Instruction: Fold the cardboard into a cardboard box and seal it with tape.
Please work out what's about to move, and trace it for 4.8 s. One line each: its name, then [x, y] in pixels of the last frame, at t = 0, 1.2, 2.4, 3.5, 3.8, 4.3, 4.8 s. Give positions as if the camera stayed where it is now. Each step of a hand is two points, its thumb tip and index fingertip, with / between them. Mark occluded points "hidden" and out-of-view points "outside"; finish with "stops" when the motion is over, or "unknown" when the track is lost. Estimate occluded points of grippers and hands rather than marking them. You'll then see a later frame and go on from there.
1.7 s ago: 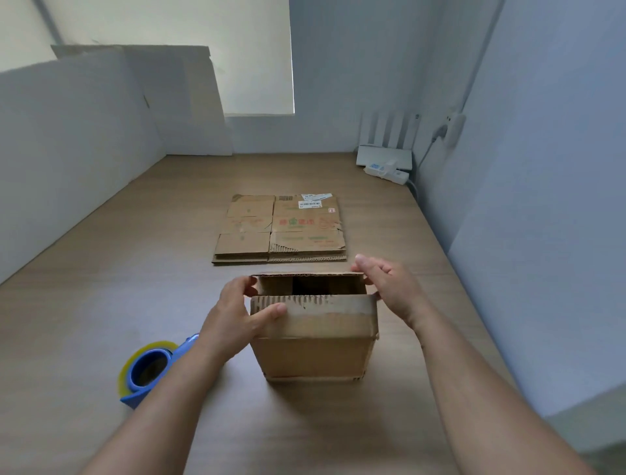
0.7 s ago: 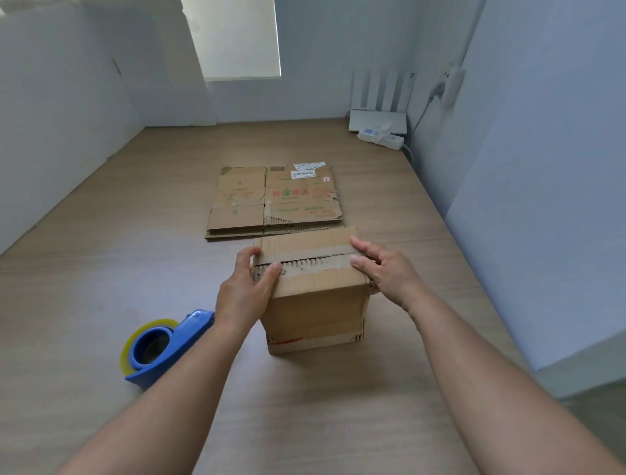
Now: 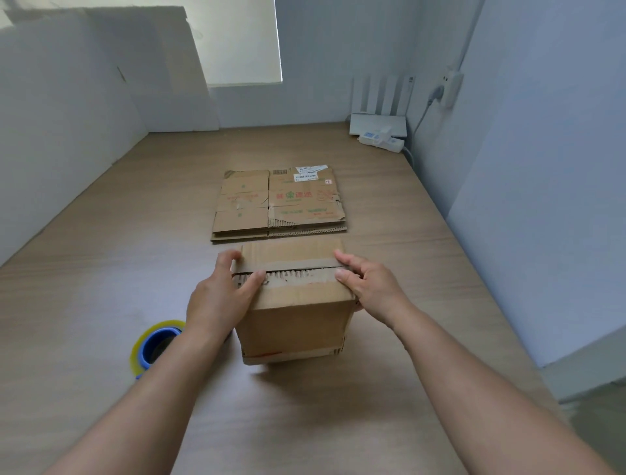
small brown cardboard box: [294, 299] [296, 303] [293, 272] [308, 294] [307, 301] [304, 340] [301, 333]
left hand: [259, 267]/[237, 253] [268, 288]/[246, 267] [274, 313]/[257, 227] [323, 296]/[318, 231] [320, 304]/[320, 236] [319, 358]/[318, 286] [280, 338]/[275, 295]
right hand: [334, 268]/[333, 247] [338, 270]/[337, 248] [346, 254]/[343, 259] [362, 316]/[371, 305] [365, 319]/[361, 323] [353, 273]/[349, 280] [322, 301]/[321, 280]

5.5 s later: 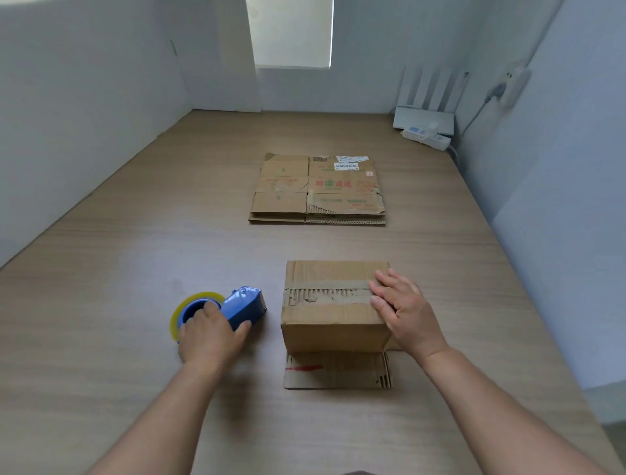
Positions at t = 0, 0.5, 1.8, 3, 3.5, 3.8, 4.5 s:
small brown cardboard box: [336, 315] [338, 316] [364, 325] [364, 325] [364, 325] [364, 328] [365, 310]
blue tape dispenser with yellowish tape roll: [217, 315] [270, 268] [290, 288] [333, 281] [332, 284] [329, 283] [232, 279]
left hand: [245, 321]/[213, 315] [274, 274]/[263, 270] [315, 282]/[277, 283] [358, 284]/[329, 272] [360, 284]/[331, 273] [362, 282]/[331, 272] [259, 274]/[237, 288]
right hand: [372, 299]/[369, 286] [372, 296]/[369, 288] [403, 272]/[401, 282] [433, 312]/[422, 310] [424, 326]/[424, 336] [408, 290]/[410, 312] [410, 271]/[417, 289]

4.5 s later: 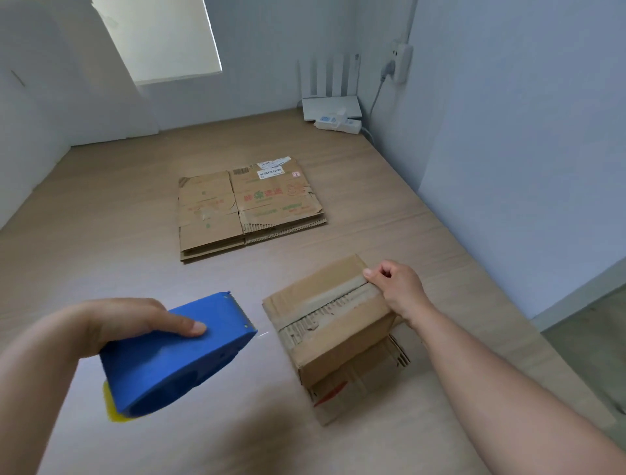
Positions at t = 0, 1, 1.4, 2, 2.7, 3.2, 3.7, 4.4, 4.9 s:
small brown cardboard box: [335, 328] [331, 330] [327, 337] [326, 333] [328, 332] [338, 326] [327, 299] [314, 297] [312, 296]
blue tape dispenser with yellowish tape roll: [176, 356] [181, 362] [189, 369] [189, 369] [189, 369] [189, 369] [189, 369] [189, 367] [195, 356]
left hand: [207, 342]/[186, 358] [197, 367]/[187, 369] [274, 325]/[245, 299] [296, 299]/[265, 329] [278, 312]/[268, 329] [340, 374]/[305, 352] [343, 330]/[306, 333] [232, 346]/[193, 334] [217, 356]/[200, 363]
right hand: [364, 268]/[376, 284] [363, 270]/[375, 289] [361, 275]/[371, 295] [320, 293]/[364, 280] [354, 283]/[363, 301] [323, 267]/[351, 243] [332, 326]/[322, 296] [337, 321]/[318, 283] [334, 327]/[317, 285]

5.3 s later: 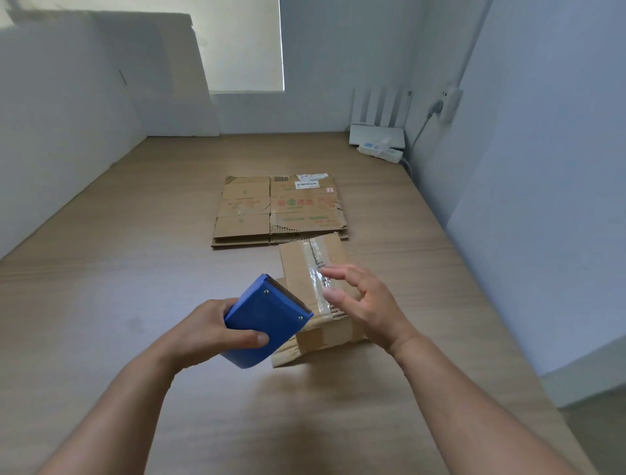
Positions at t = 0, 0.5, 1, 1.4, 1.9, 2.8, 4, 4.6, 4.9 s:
blue tape dispenser with yellowish tape roll: [264, 321] [274, 324] [190, 348] [209, 337] [238, 345] [193, 350] [196, 359] stops
left hand: [264, 339]/[267, 318] [295, 334]/[279, 324] [221, 349]/[196, 355] [244, 336]/[213, 342] [269, 338]/[239, 336] [216, 342]/[202, 341] [331, 316]/[293, 309] [307, 326]/[286, 288] [300, 336]/[298, 301]
right hand: [324, 293]/[316, 273] [332, 285]/[335, 292] [371, 299]/[372, 309] [379, 304]/[378, 312] [370, 308]/[374, 313] [357, 293]/[363, 306] [333, 322]/[360, 299] [355, 322]/[355, 301] [363, 318]/[366, 322]

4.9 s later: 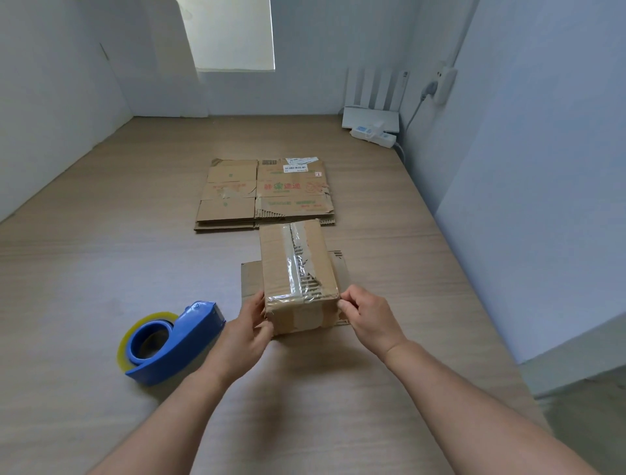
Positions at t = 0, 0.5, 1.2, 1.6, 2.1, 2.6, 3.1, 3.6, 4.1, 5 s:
small brown cardboard box: [297, 276] [285, 271] [288, 271] [300, 280] [328, 309] [319, 291] [293, 279] stops
blue tape dispenser with yellowish tape roll: [171, 343] [171, 343] [171, 343] [171, 343] [171, 343] [171, 343] [171, 343] [170, 336] [199, 319] [155, 310]
left hand: [274, 321]/[273, 285] [249, 303]/[252, 309] [257, 304]/[248, 310] [305, 305]/[269, 265] [307, 275]/[268, 243] [309, 287]/[273, 262] [288, 298]/[269, 266] [203, 332]/[169, 339] [209, 329]/[214, 314] [179, 310]/[173, 310]
right hand: [340, 303]/[343, 307] [320, 300]/[322, 301] [321, 297]/[329, 303] [317, 274]/[340, 273] [354, 285]/[368, 258] [344, 276]/[356, 292] [306, 300]/[302, 270] [306, 303]/[303, 275] [301, 295]/[305, 271] [350, 266]/[350, 275]

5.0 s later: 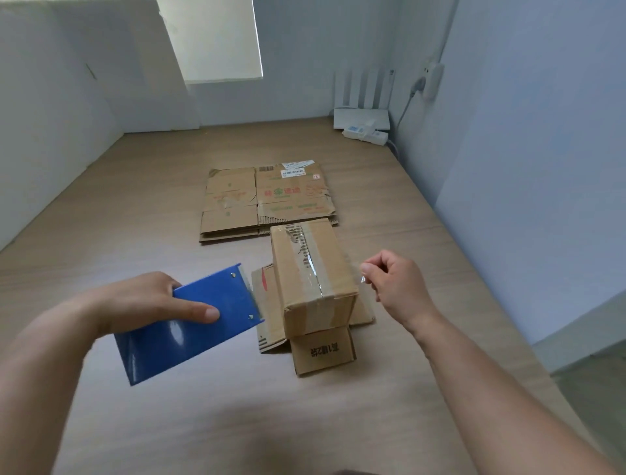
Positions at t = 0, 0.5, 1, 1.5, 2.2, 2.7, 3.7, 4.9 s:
small brown cardboard box: [313, 286] [313, 286] [313, 286] [306, 287] [301, 288] [302, 287] [304, 284] [295, 274]
blue tape dispenser with yellowish tape roll: [188, 324] [216, 316] [228, 323] [212, 325] [177, 347] [182, 358] stops
left hand: [213, 322]/[198, 323] [250, 312]/[220, 315] [261, 313]/[229, 319] [248, 320]/[218, 325] [215, 325]/[200, 323] [196, 363]/[183, 368] [285, 287]/[276, 292] [262, 305]/[272, 304]
right hand: [364, 264]/[365, 274] [372, 285]/[370, 293] [360, 295]/[371, 286] [347, 288]/[352, 300] [343, 284]/[349, 298] [340, 283]/[349, 296] [334, 282]/[349, 296] [340, 290]/[336, 291]

